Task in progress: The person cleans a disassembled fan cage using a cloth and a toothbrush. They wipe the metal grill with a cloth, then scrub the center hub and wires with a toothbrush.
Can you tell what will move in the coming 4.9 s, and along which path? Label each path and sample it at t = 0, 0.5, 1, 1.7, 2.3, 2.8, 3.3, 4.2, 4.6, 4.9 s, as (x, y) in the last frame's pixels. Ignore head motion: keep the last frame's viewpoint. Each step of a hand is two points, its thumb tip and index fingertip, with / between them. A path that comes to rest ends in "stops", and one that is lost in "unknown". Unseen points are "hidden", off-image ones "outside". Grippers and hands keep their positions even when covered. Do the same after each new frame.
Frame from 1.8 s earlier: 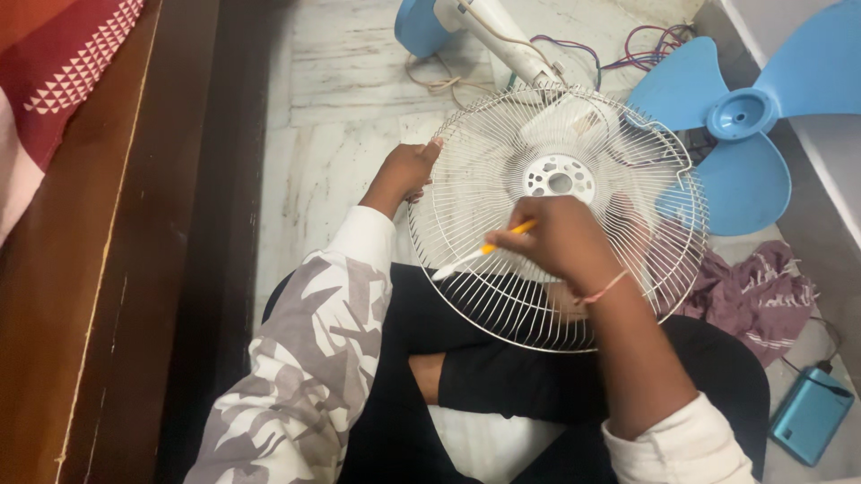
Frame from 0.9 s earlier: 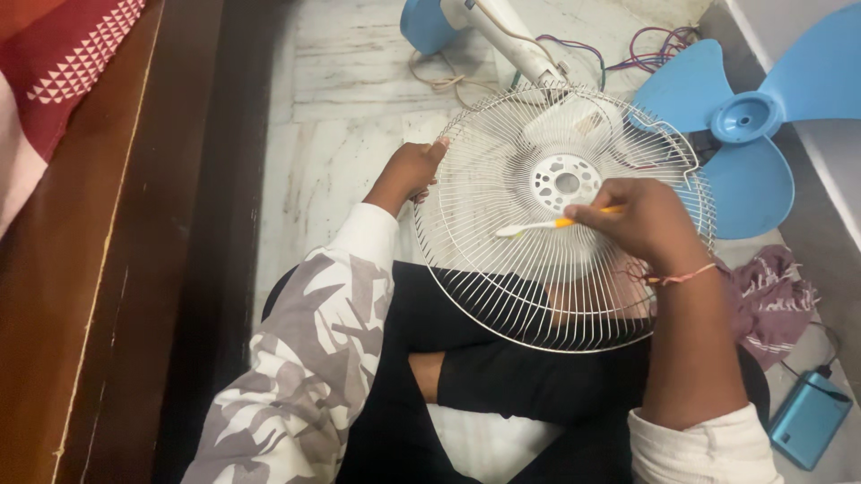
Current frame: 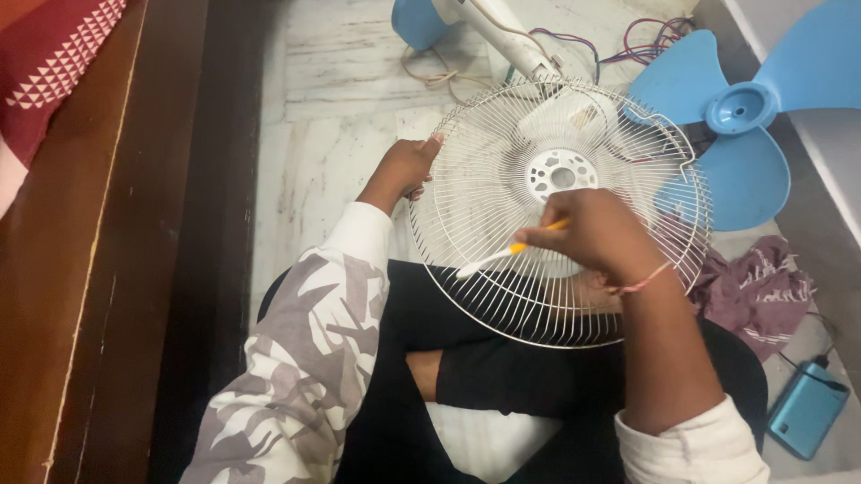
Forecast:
orange and white toothbrush: (515, 249) (589, 214) (513, 261) (597, 208) (566, 250) (553, 260) (580, 231) (596, 203) (592, 193) (581, 195)
right hand: (521, 241)/(553, 240) (600, 208)/(636, 215) (516, 254)/(547, 245) (605, 204)/(642, 209) (572, 242)/(608, 245) (559, 250)/(593, 248) (588, 222)/(618, 228) (606, 192)/(628, 191) (607, 186)/(623, 184) (602, 186)/(614, 180)

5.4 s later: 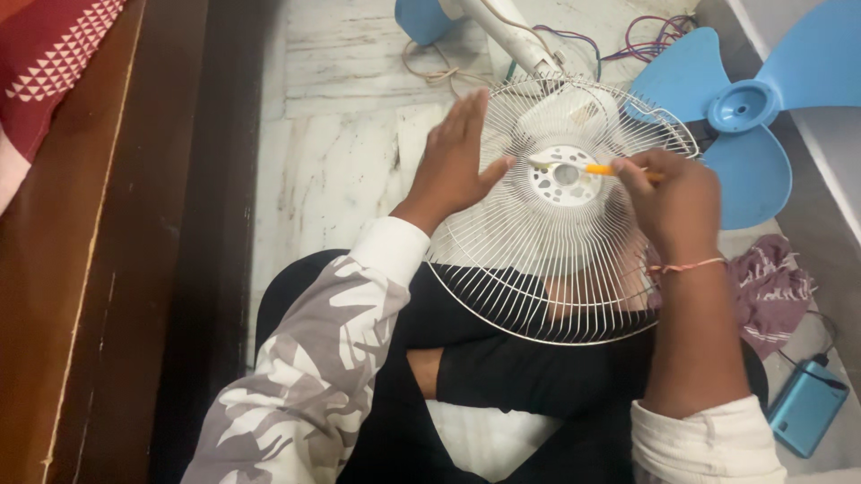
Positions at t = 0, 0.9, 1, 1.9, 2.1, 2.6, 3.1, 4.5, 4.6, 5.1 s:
orange and white toothbrush: (595, 169) (615, 157) (632, 157) (600, 162) (595, 163) (592, 171) (582, 174) (566, 161) stops
left hand: (505, 160)/(478, 98) (502, 174)/(479, 122) (501, 174)/(479, 123) (500, 175)/(480, 128) stops
right hand: (615, 161)/(630, 163) (638, 154)/(649, 160) (653, 153)/(665, 160) (611, 170)/(625, 177) (609, 175)/(623, 181) (598, 183)/(612, 187) (579, 189)/(588, 176) (560, 174)/(570, 162) stops

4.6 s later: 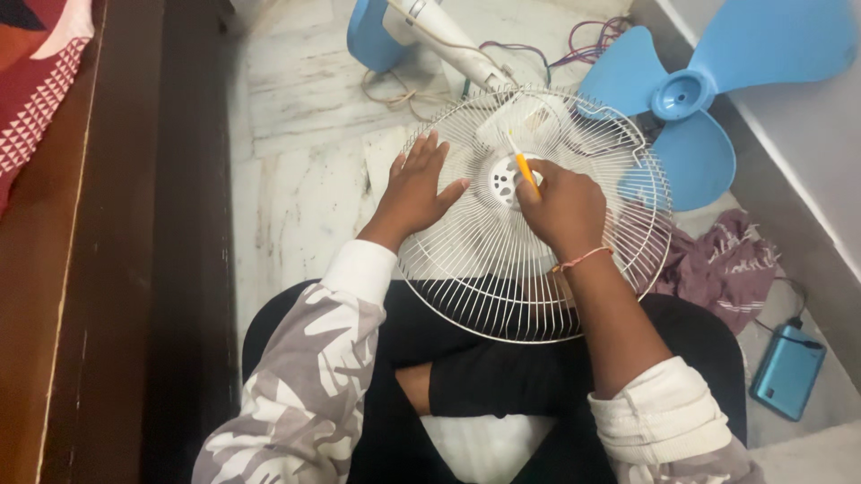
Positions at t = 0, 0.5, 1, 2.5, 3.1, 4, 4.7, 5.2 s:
white wire fan grill: (526, 206) (525, 207) hidden (530, 213) (538, 214) (545, 150) (490, 308) (488, 283)
orange and white toothbrush: (523, 164) (522, 167) (517, 170) (526, 175) (555, 271) (794, 235) (695, 222) (560, 257)
right hand: (519, 179)/(527, 166) (517, 179)/(525, 167) (513, 181)/(522, 169) (528, 191)/(532, 178) (565, 289)/(564, 266) (739, 253)/(725, 246) (708, 229)/(685, 237) (598, 220)/(587, 227)

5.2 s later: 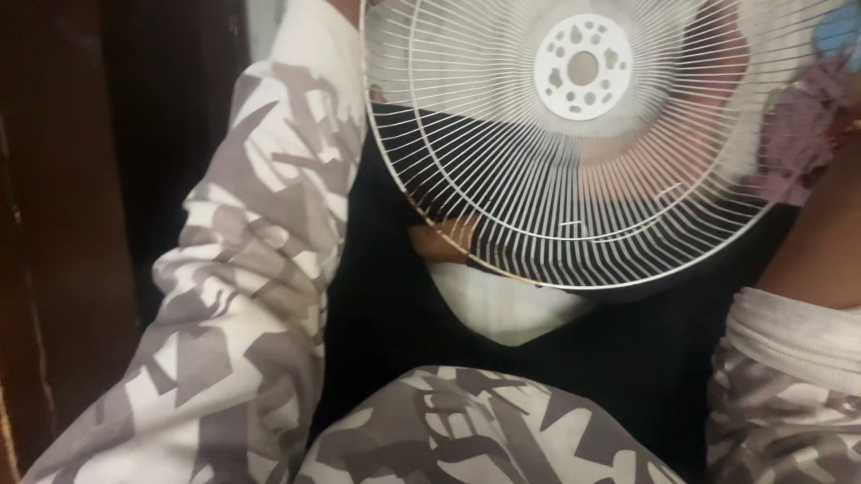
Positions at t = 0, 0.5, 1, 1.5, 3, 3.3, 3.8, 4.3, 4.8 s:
white wire fan grill: (601, 126) (603, 92) (659, 60) (642, 60) (623, 6) outside (632, 21) (631, 20) (634, 9)
orange and white toothbrush: (742, 105) (517, 126) outside (619, 7) (568, 64) (612, 29) (686, 35) (664, 57) (661, 41)
right hand: (829, 45)/(797, 56) (540, 110)/(549, 110) outside (652, 16)/outside (613, 89)/(619, 72) (665, 50)/(677, 34) (704, 76)/(721, 77) (658, 97)/(684, 103) (667, 78)/(679, 40)

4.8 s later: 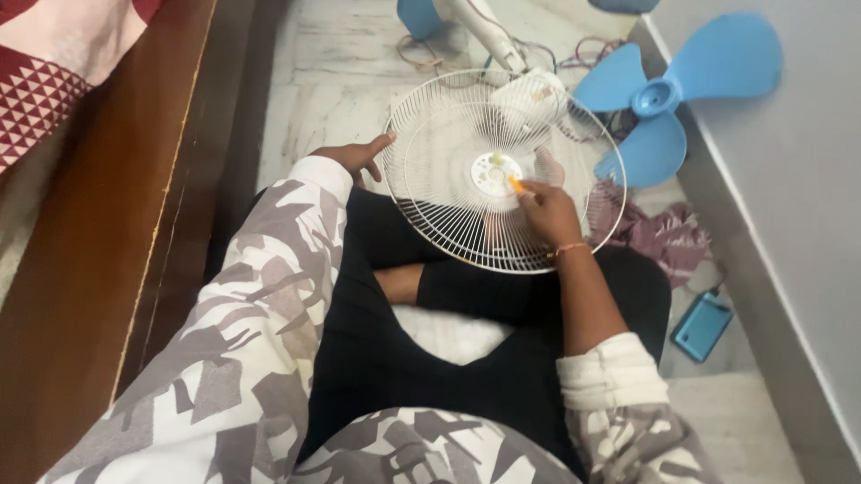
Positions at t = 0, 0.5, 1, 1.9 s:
orange and white toothbrush: (515, 184) (526, 188) (503, 197) (532, 188)
right hand: (521, 197)/(523, 186) (527, 200)/(531, 183) (512, 210)/(511, 195) (547, 191)/(548, 190)

